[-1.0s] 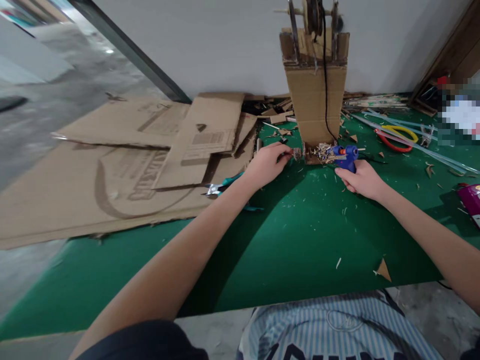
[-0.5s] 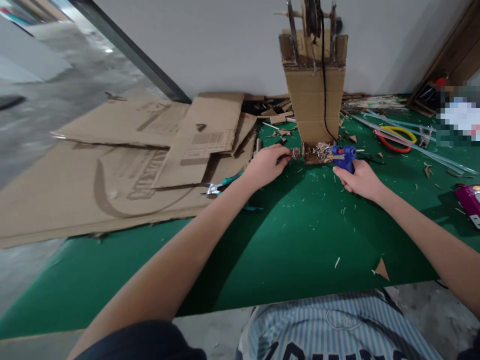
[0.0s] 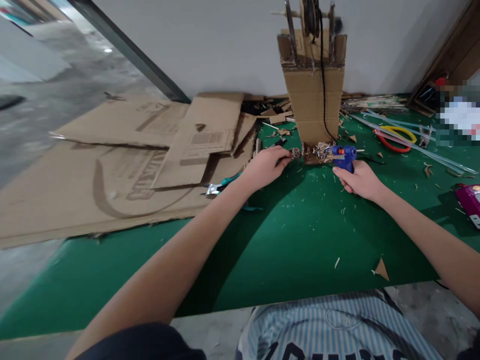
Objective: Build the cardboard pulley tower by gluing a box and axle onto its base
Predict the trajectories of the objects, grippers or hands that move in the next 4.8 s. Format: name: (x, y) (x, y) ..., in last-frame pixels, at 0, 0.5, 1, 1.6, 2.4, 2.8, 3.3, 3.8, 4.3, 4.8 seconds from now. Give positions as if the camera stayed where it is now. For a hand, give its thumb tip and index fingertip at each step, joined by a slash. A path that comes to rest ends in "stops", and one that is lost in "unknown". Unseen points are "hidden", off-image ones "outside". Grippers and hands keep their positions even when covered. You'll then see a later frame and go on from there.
blue hot glue gun: (343, 157) (344, 157) (344, 157) (343, 157) (344, 158) (344, 158) (346, 158) (329, 181) (324, 182) (323, 182)
right hand: (333, 169)/(342, 177) (332, 169)/(342, 177) (332, 169)/(343, 178) (331, 170)/(340, 177) (331, 170)/(339, 177) (331, 170)/(340, 177) (332, 169)/(341, 177) (336, 192)/(333, 180) stops

